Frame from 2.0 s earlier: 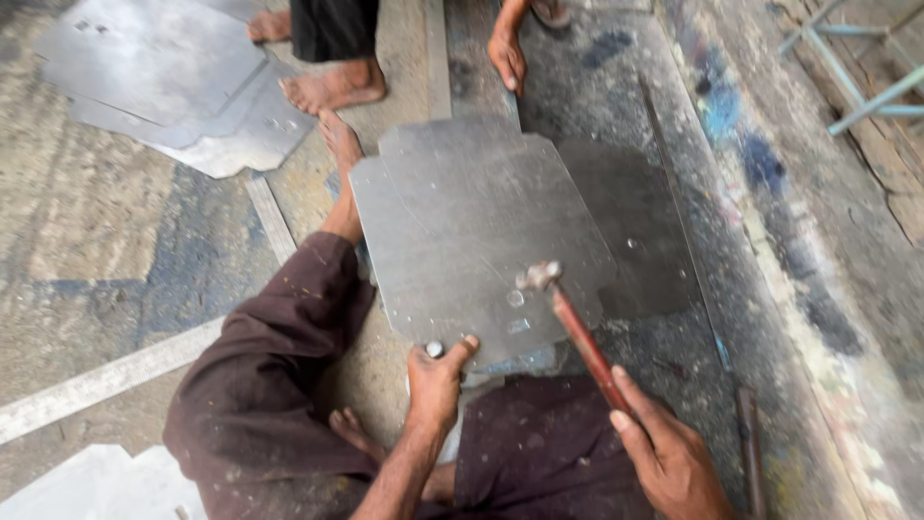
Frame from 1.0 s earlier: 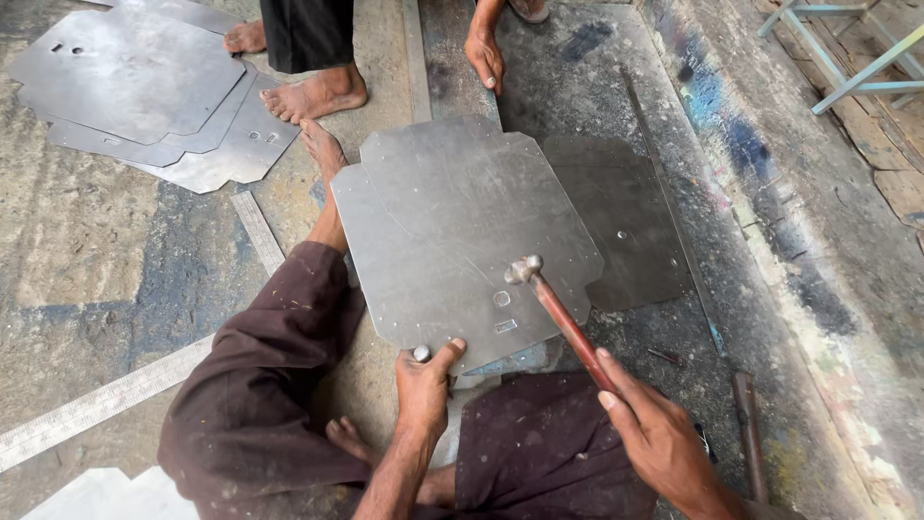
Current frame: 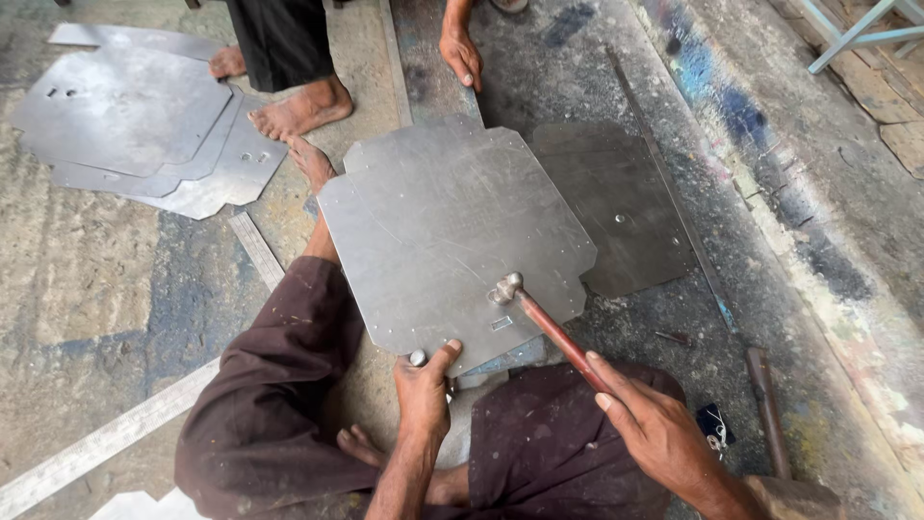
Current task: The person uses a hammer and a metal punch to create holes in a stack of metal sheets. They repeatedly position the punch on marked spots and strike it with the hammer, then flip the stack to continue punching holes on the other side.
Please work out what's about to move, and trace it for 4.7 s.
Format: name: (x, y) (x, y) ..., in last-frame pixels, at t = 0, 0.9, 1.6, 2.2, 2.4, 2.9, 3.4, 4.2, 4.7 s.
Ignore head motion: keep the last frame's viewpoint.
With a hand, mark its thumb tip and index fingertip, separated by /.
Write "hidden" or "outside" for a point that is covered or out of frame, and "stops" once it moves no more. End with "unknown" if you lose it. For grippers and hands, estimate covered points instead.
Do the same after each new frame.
ball-peen hammer with red wooden handle: (557, 339) (582, 342) (644, 359) (608, 351) (581, 350) (558, 346) (551, 348) (553, 376) (547, 348)
notched metal sheet with two holes: (455, 243) (326, 204) (478, 248) (475, 255) (490, 253) (496, 252) stops
short steel punch: (417, 358) (214, 316) hidden hidden hidden hidden hidden hidden hidden
left hand: (453, 344)/(444, 342) (281, 301)/(269, 287) (554, 365)/(553, 325) (401, 318)/(402, 320) (432, 326)/(427, 320) (444, 327)/(439, 317) stops
right hand: (602, 401)/(593, 351) (603, 408)/(610, 364) (648, 418)/(662, 388) (631, 429)/(641, 381) (615, 430)/(619, 378) (600, 415)/(597, 365) (597, 416)/(590, 366) (611, 448)/(602, 397) (596, 412)/(586, 360)

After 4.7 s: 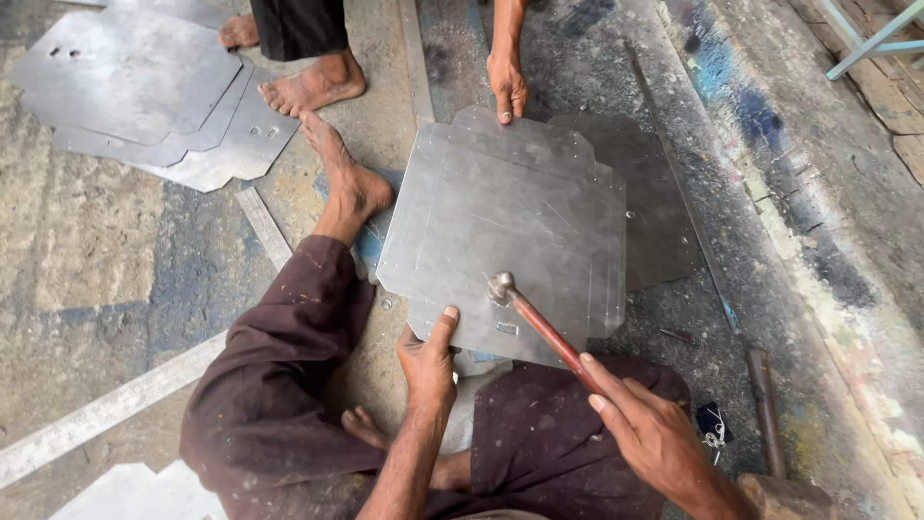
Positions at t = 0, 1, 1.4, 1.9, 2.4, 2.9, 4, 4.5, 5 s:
ball-peen hammer with red wooden handle: (553, 339) (665, 359) (653, 347) (647, 342) (664, 364) (685, 390) stops
notched metal sheet with two holes: (504, 235) (447, 249) (412, 247) (223, 70) hidden hidden (124, 123) stops
notched metal sheet with scribed lines: (655, 202) (655, 202) (655, 202) (655, 202) (655, 202) (655, 202) (628, 215) (633, 276) (664, 283)
short steel punch: hidden (383, 352) (306, 311) (155, 231) hidden hidden hidden hidden hidden
left hand: (450, 312)/(448, 305) (365, 293)/(368, 291) (284, 287)/(298, 280) (290, 104)/(267, 105) (381, 139)/(299, 84) (317, 94)/(320, 119) (372, 127)/(331, 107) (383, 141)/(309, 113) (337, 94)/(318, 93)
right hand: (599, 405)/(590, 353) (652, 378)/(663, 360) (660, 359)/(679, 354) (647, 327)/(673, 321) (645, 280)/(637, 282) (626, 254)/(626, 259) (620, 261)/(607, 259) (636, 321)/(636, 318) (675, 392)/(684, 360)

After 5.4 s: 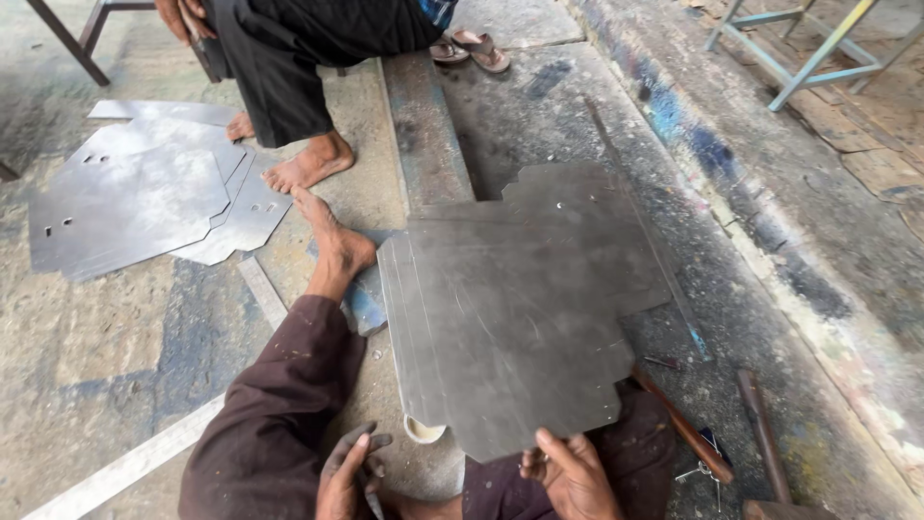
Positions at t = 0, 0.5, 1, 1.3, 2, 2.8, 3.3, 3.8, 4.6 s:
notched metal sheet with scribed lines: (508, 325) (479, 296) (469, 291) (472, 293) (506, 273) stops
notched metal template sheet with two holes: hidden hidden outside outside outside outside outside outside (356, 330)
short steel punch: (371, 500) (395, 449) (380, 444) (377, 448) (384, 440) stops
left hand: (366, 424)/(376, 411) (393, 385)/(396, 386) (383, 382)/(382, 380) (374, 388)/(376, 379) (361, 450)/(354, 430) outside outside (289, 256)/(266, 258) (267, 386)/(244, 368)
right hand: (544, 435)/(539, 439) (561, 394)/(550, 407) (573, 392)/(571, 398) (581, 403)/(573, 405) (586, 410)/(582, 409) (562, 416)/(551, 415) (563, 417)/(554, 417) (549, 442)/(539, 443) (576, 462)/(564, 462)

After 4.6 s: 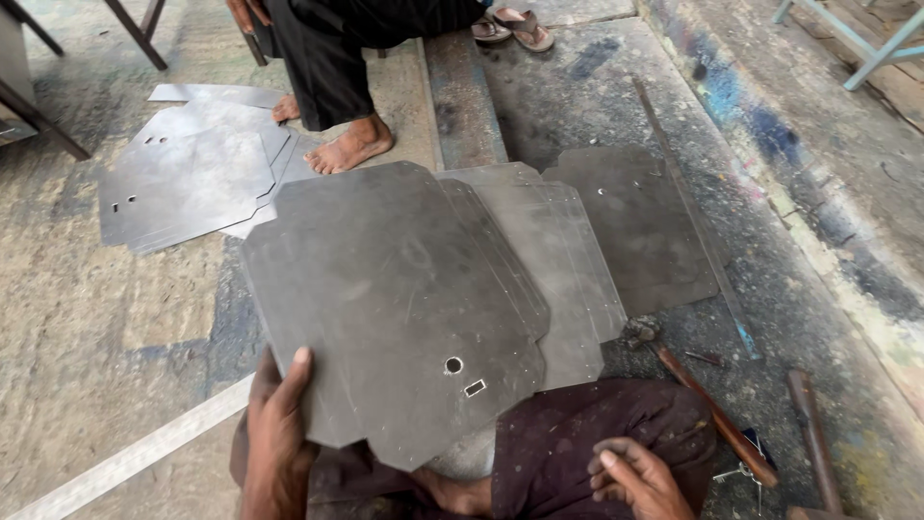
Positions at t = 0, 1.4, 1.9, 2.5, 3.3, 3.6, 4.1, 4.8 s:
notched metal template sheet with two holes: (393, 311) (486, 281) (487, 280) (501, 277) stops
left hand: (308, 359)/(287, 341) (394, 295)/(373, 279) (399, 292)/(370, 278) (404, 343)/(382, 314) (404, 335)/(391, 323) (411, 323)/(392, 310) stops
right hand: (606, 453)/(594, 452) (581, 396)/(607, 360) (585, 400)/(609, 359) (605, 395)/(627, 355) (610, 394)/(632, 357) stops

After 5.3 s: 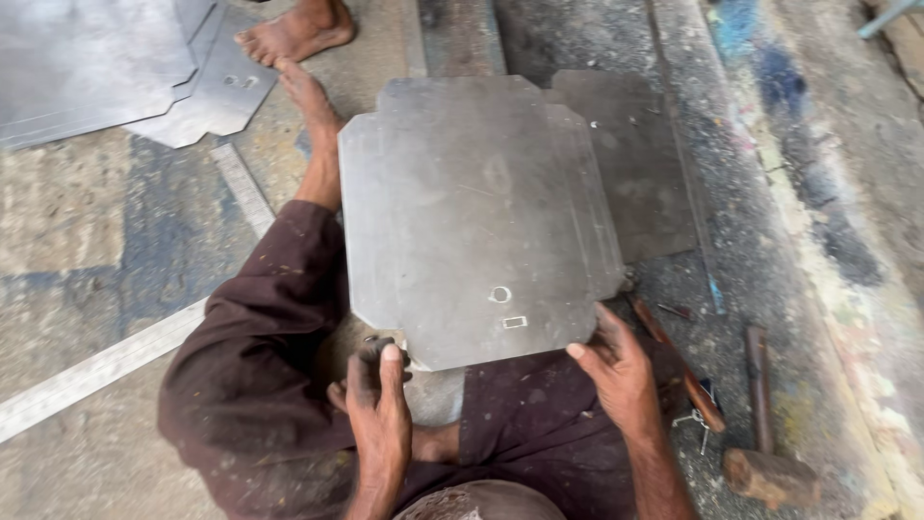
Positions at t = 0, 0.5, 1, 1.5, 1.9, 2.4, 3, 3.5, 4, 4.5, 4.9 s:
notched metal template sheet with two holes: (479, 222) (458, 225) stops
left hand: (388, 345)/(388, 345) (360, 364)/(310, 374) (375, 353)/(368, 352) (392, 358)/(374, 348) (393, 358)/(377, 347) (391, 359)/(377, 346) (389, 356)/(374, 347) stops
right hand: (574, 348)/(595, 305) (556, 350)/(582, 311) (550, 355)/(576, 320) (617, 282)/(618, 269) (596, 237)/(600, 239) (593, 237)/(600, 237) (585, 214)/(582, 231) stops

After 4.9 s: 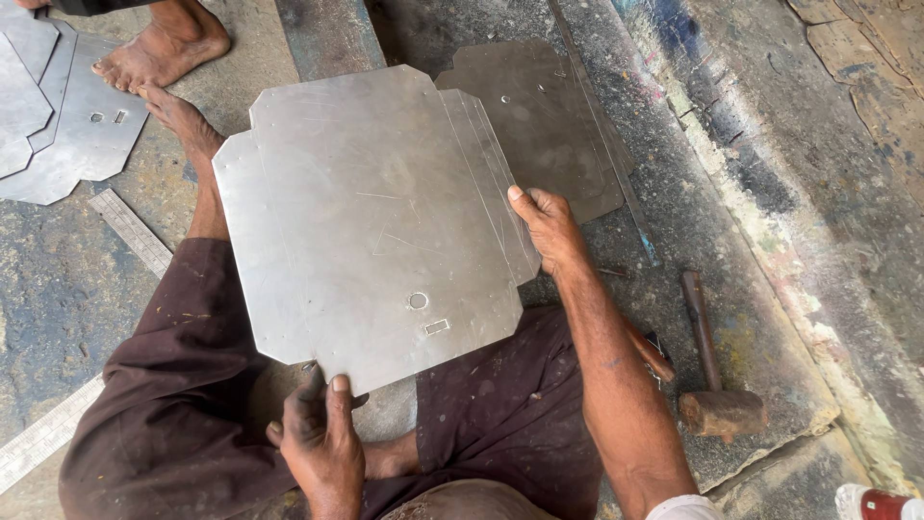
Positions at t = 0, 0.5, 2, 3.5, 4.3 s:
notched metal template sheet with two holes: (377, 228) (387, 225) (464, 200) (447, 244) (350, 260)
left hand: (335, 383)/(319, 376) (350, 381)/(331, 372) (415, 355)/(403, 340) (414, 416)/(391, 398) (310, 399)/(295, 401)
right hand: (512, 191)/(510, 212) (517, 190)/(515, 207) (574, 174)/(572, 181) (592, 349)/(594, 319) (514, 350)/(514, 325)

